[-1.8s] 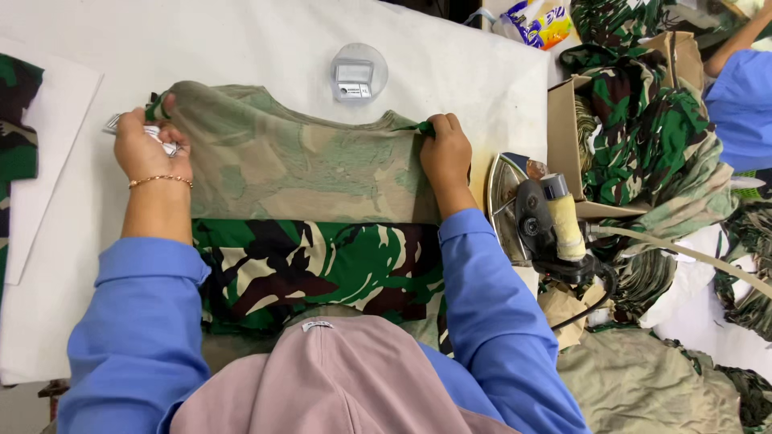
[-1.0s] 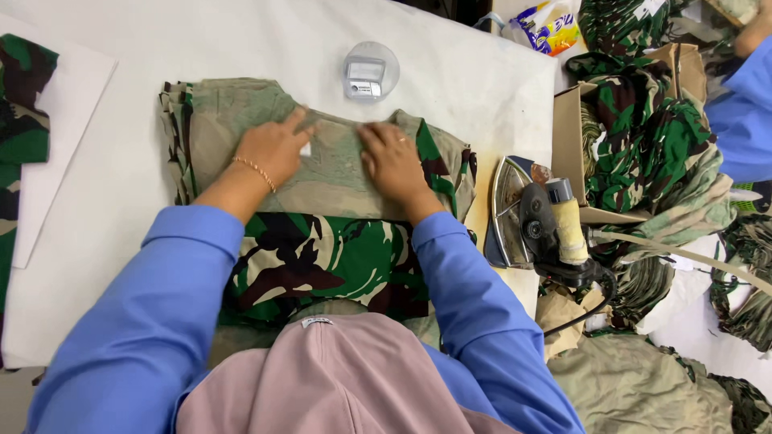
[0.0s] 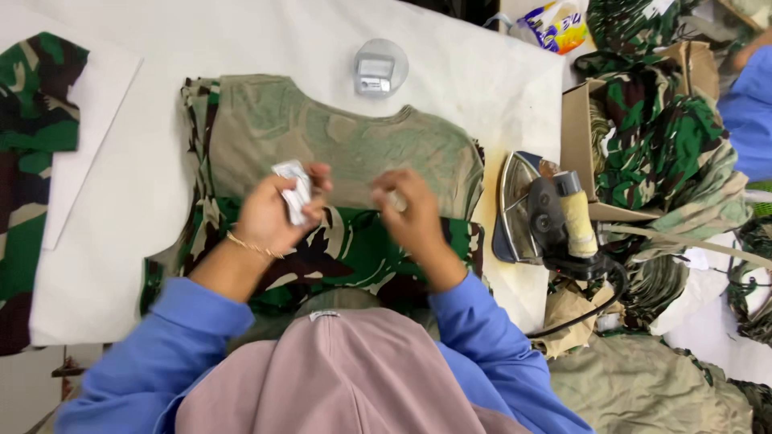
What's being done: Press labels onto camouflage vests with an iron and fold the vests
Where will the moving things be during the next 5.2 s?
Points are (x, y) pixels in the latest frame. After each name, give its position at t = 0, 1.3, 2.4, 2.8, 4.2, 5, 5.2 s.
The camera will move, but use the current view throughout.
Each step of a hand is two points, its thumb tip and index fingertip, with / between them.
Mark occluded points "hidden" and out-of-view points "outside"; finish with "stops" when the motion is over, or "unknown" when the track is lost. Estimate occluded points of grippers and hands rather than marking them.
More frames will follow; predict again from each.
steam iron: (551, 218) (551, 218) (551, 218) (551, 218) (440, 176) (483, 190) (542, 214)
stack of white labels: (293, 190) (306, 234) (331, 146) (333, 146) (200, 234) (198, 252) (189, 259)
white size label: hidden (326, 219) (351, 150) stops
left hand: (295, 184)/(324, 169) (311, 212)/(321, 209) (338, 156)/(337, 138) (340, 158)/(337, 138) (214, 229)/(220, 211) (223, 249)/(220, 244) (212, 262)/(219, 260)
right hand: (369, 192)/(371, 186) (338, 214)/(336, 214) (360, 158)/(366, 138) (362, 157)/(365, 137) (429, 157)/(451, 137) (485, 146)/(500, 149) (547, 174)/(566, 176)

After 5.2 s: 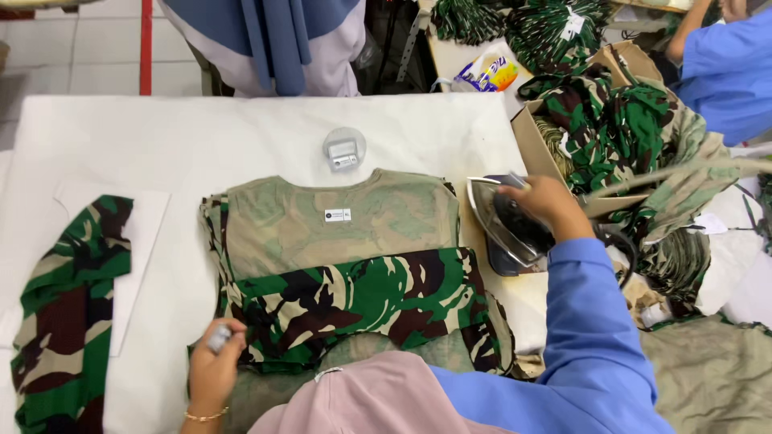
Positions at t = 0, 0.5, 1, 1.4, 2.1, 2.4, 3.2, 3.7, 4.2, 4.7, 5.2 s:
stack of white labels: (220, 338) (336, 331) (332, 330) (346, 304) (258, 219) (249, 189) (250, 226) (288, 233) (309, 266) (319, 281) (301, 229)
camouflage vest panel: (350, 299) (350, 299) (355, 298) (354, 293) (335, 229) (333, 225) stops
left hand: (239, 337)/(244, 333) (342, 347)/(343, 315) (338, 331)/(338, 327) (348, 310)/(345, 303) (264, 226)/(257, 225) (255, 197)/(249, 192) (243, 225)/(241, 222) (288, 245)/(292, 223) (304, 247)/(328, 243) (308, 256)/(334, 256) (322, 241)/(311, 232)
right hand: (497, 187)/(520, 185) (413, 268)/(416, 250) (366, 327)/(371, 311) (364, 299)/(371, 296) (398, 207)/(403, 199) (394, 176)/(400, 171) (332, 244)/(321, 217) (389, 228)/(386, 198) (323, 272)/(322, 251) (320, 274)/(323, 277) (326, 215)/(326, 202)

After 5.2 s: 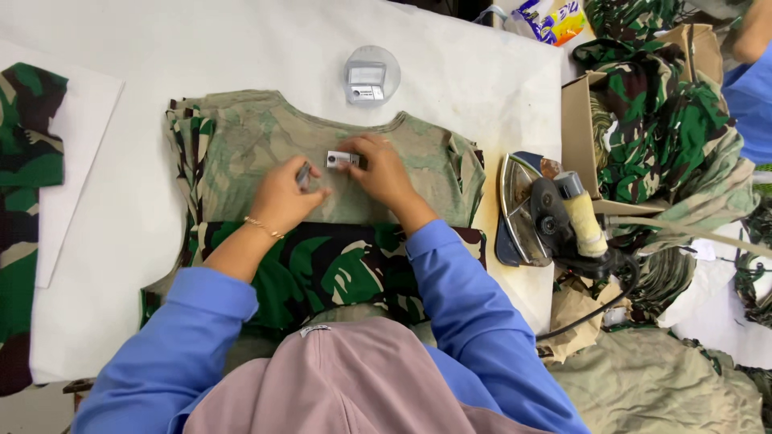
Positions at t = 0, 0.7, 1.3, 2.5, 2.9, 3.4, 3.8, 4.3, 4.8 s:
steam iron: (556, 219) (556, 219) (556, 219) (546, 216) (409, 185) (440, 206) (543, 216) (550, 221) (550, 221)
stack of white labels: (304, 176) (322, 158) (326, 162) (141, 261) (163, 293) (162, 317) (221, 319) (192, 322) (224, 306)
left hand: (327, 196)/(316, 182) (331, 171)/(329, 148) (333, 174)/(333, 152) (172, 251)/(170, 239) (191, 282)/(189, 269) (182, 304)/(186, 301) (239, 314)/(228, 304) (206, 316)/(208, 310) (240, 321)/(246, 288)
right hand: (338, 166)/(340, 149) (356, 175)/(363, 151) (359, 173)/(365, 150) (551, 206)/(565, 196) (398, 167)/(421, 141) (424, 179)/(446, 189) (548, 190)/(567, 196) (245, 323)/(254, 298) (250, 317)/(249, 306)

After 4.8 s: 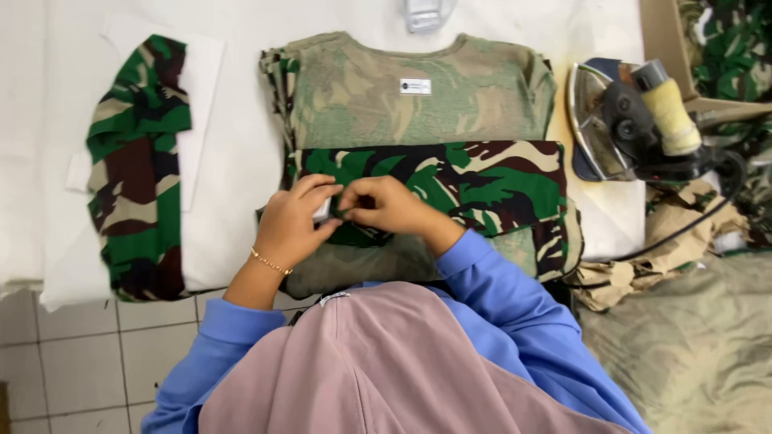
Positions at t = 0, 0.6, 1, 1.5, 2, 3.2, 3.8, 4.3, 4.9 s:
stack of white labels: (322, 207) (322, 212) (425, 195) (291, 73) (326, 68) (365, 115) (382, 143) (393, 170) (380, 88)
camouflage vest panel: (416, 189) (417, 191) (429, 181) (404, 100) stops
left hand: (335, 222)/(338, 190) (334, 216)/(329, 210) (436, 206)/(419, 195) (307, 78)/(307, 73) (343, 79)/(330, 72) (368, 122)/(370, 105) (377, 134)/(394, 114) (371, 154)/(389, 140) (386, 100)/(383, 87)
right hand: (343, 218)/(342, 209) (496, 204)/(494, 204) (505, 178)/(492, 177) (519, 72)/(527, 68) (475, 55)/(483, 47) (446, 135)/(443, 99) (432, 142)/(436, 131) (416, 177)/(423, 174) (425, 85)/(427, 66)

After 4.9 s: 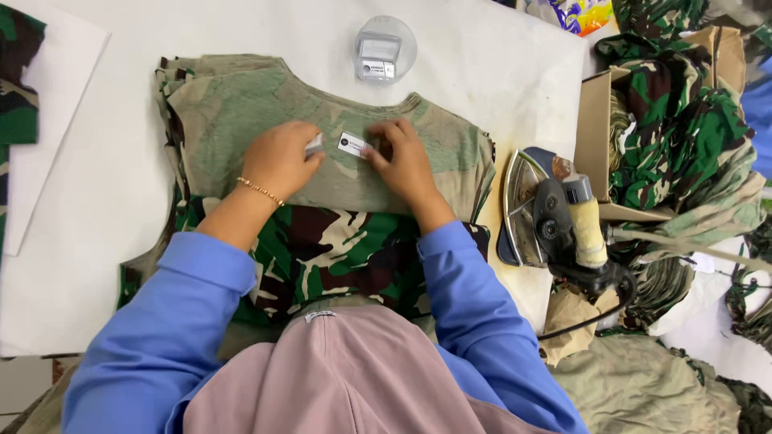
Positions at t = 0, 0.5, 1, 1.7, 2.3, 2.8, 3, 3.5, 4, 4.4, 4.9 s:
steam iron: (558, 222) (558, 222) (558, 222) (553, 227) (376, 147) (545, 220) (553, 229) stops
stack of white labels: (314, 143) (327, 142) (327, 144) (117, 243) (198, 247) (231, 281) (231, 275) (156, 332) (252, 309) (225, 312) (222, 276)
left hand: (319, 159)/(318, 142) (337, 154)/(335, 129) (335, 155)/(335, 131) (150, 231)/(144, 213) (226, 238)/(215, 242) (221, 290)/(250, 266) (224, 290)/(236, 272) (159, 348)/(171, 330) (258, 326)/(257, 302) (237, 307)/(243, 296) (225, 284)/(234, 262)
right hand: (366, 151)/(371, 132) (360, 157)/(365, 132) (360, 157)/(363, 134) (559, 210)/(574, 207) (343, 107)/(384, 76) (545, 187)/(558, 190) (561, 207)/(569, 214) (273, 321)/(281, 302) (286, 273)/(288, 279) (277, 290)/(287, 293) (405, 279)/(403, 260)

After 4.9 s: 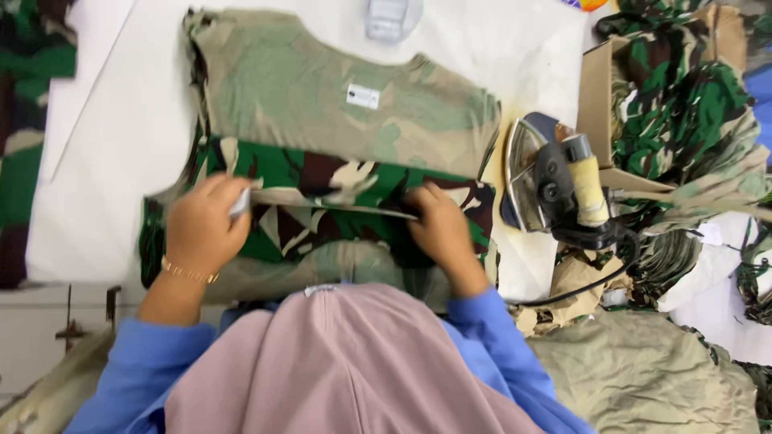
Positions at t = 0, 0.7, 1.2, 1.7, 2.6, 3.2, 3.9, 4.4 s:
stack of white labels: (240, 201) (261, 54) (263, 24) (330, 85) (248, 58) (326, 181) (339, 201) (343, 205)
camouflage vest panel: (340, 187) (350, 112) (343, 102) (349, 107) stops
left hand: (242, 210)/(252, 189) (271, 66)/(261, 60) (248, 28)/(247, 17) (318, 93)/(335, 63) (262, 60)/(274, 58) (307, 153)/(341, 143) (328, 169)/(366, 160) (337, 178)/(375, 168)
right hand: (411, 222)/(409, 203) (432, 87)/(441, 82) (422, 82)/(424, 72) (361, 114)/(355, 67) (395, 99)/(404, 72) (329, 200)/(340, 164) (337, 221)/(348, 186) (344, 224)/(347, 194)

